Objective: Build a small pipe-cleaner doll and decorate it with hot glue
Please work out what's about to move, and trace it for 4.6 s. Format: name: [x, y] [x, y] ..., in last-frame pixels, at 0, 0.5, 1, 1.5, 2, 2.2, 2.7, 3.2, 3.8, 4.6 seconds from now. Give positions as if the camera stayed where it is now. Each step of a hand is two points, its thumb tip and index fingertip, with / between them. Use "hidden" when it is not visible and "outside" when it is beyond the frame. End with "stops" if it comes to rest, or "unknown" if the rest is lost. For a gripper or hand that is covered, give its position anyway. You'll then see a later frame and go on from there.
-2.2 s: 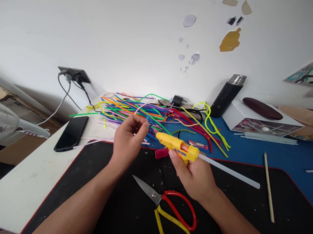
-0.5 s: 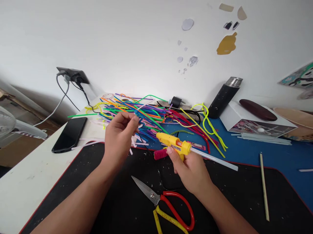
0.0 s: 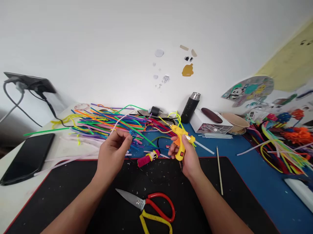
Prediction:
yellow hot glue gun: [181, 138] [198, 162] [205, 157] [202, 163] stops
curly blue pipe-cleaner piece: [131, 140] [140, 145] [142, 146] [144, 151] [150, 156] [148, 156] [151, 159] [152, 160] [155, 158] [152, 159]
left hand: [133, 136]/[129, 140] [141, 141]/[136, 145] [142, 142]/[138, 146] [145, 142]/[141, 149] [152, 148]/[146, 154] [151, 148]/[145, 153] [155, 152]/[149, 157] [155, 155]/[150, 160] [153, 152]/[151, 154] [151, 156]/[150, 159]
right hand: [184, 134]/[173, 140] [201, 156]/[190, 161] [206, 154]/[200, 154] [188, 165]/[183, 166] [169, 166]/[167, 167] [159, 156]/[157, 157] [155, 151]/[155, 155] [154, 154]/[155, 157] [157, 151]/[158, 156] [157, 153]/[156, 158]

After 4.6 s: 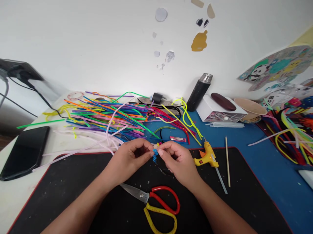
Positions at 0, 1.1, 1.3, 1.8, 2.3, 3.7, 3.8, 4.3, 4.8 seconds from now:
curly blue pipe-cleaner piece: [155, 155] [163, 166] [163, 167] [164, 170] [167, 165] [174, 147] [173, 145] [163, 138] [163, 137]
magenta and yellow pipe-cleaner doll: [155, 149] [155, 149] [155, 149] [155, 149] [155, 149] [135, 131] [142, 134] [154, 147] [157, 151]
left hand: [154, 152]/[152, 154] [150, 168]/[163, 167] [153, 169]/[163, 168] [154, 170]/[163, 169] [155, 163]/[165, 158] [146, 136]/[142, 132] [149, 138]/[145, 136] [163, 151]/[155, 149] [167, 156]/[158, 153]
right hand: [160, 149]/[159, 153] [166, 156]/[163, 157] [165, 160]/[162, 159] [164, 163]/[161, 164] [169, 163]/[165, 162] [178, 148]/[175, 148] [177, 146]/[175, 146] [171, 137]/[169, 139] [170, 138]/[169, 140]

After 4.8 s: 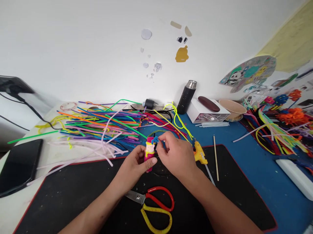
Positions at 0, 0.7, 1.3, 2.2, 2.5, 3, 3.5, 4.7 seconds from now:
left hand: [159, 157]/[151, 155] [159, 158]/[156, 157] [159, 158]/[156, 158] [158, 157]/[156, 158] [157, 157]/[157, 156] [153, 156]/[155, 159] [155, 157]/[157, 161] [154, 155]/[159, 159]

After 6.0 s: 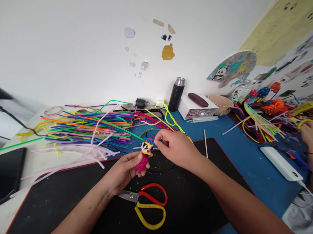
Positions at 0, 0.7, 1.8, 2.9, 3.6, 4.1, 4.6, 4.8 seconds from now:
curly blue pipe-cleaner piece: [150, 141] [150, 141] [150, 142] [155, 150] [156, 152] stops
left hand: [144, 154]/[150, 156] [145, 154]/[150, 157] [145, 154]/[151, 157] [142, 152]/[147, 165] [144, 154]/[148, 167] [146, 155]/[148, 169] stops
right hand: [158, 142]/[157, 145] [158, 142]/[157, 144] [158, 142]/[157, 144] [159, 157]/[147, 142] [158, 158]/[148, 148] [157, 159]/[149, 149] stops

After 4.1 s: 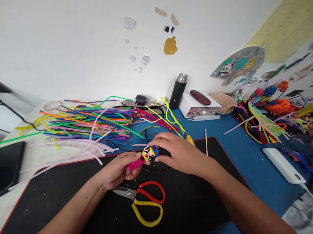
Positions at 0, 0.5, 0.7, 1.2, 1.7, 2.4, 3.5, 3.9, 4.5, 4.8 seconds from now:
curly blue pipe-cleaner piece: [155, 151] [155, 151] [155, 151] [155, 151] [154, 151] [155, 151] [151, 142] [149, 141] [146, 140] [144, 135]
magenta and yellow pipe-cleaner doll: [143, 158] [142, 159] [143, 159] [142, 159] [141, 158] [141, 160] [142, 153] [143, 154] [142, 154] [140, 150]
left hand: [144, 153]/[146, 167] [143, 153]/[147, 168] [143, 154]/[147, 168] [143, 153]/[146, 168] [141, 153]/[145, 166] [141, 153]/[145, 168] [142, 150]/[145, 159] [144, 155]/[145, 160] [143, 153]/[146, 155] [140, 149]/[145, 151]
right hand: [156, 158]/[148, 147] [156, 159]/[148, 148] [155, 158]/[148, 149] [156, 158]/[147, 148] [155, 160]/[147, 144] [156, 156]/[148, 148] [157, 144]/[154, 136] [150, 139]/[148, 134] [147, 138]/[145, 136] [151, 131]/[149, 132]

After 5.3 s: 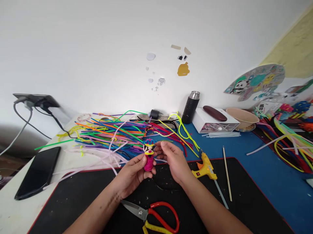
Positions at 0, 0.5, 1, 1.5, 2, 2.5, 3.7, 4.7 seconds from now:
curly blue pipe-cleaner piece: [150, 142] [151, 142] [153, 143] [155, 144] [161, 147] [162, 149] stops
magenta and yellow pipe-cleaner doll: [149, 157] [150, 157] [152, 159] [153, 160] [157, 163] stops
left hand: [148, 156]/[153, 159] [149, 157]/[156, 159] [150, 160]/[158, 160] [153, 162]/[157, 164] [157, 165]/[161, 165] [158, 166]/[161, 165] stops
right hand: [161, 140]/[156, 145] [162, 146]/[155, 150] [164, 146]/[157, 149] [165, 146]/[157, 150] [169, 144]/[160, 149] [167, 144]/[161, 151] [162, 148]/[158, 147] [165, 147]/[158, 148]

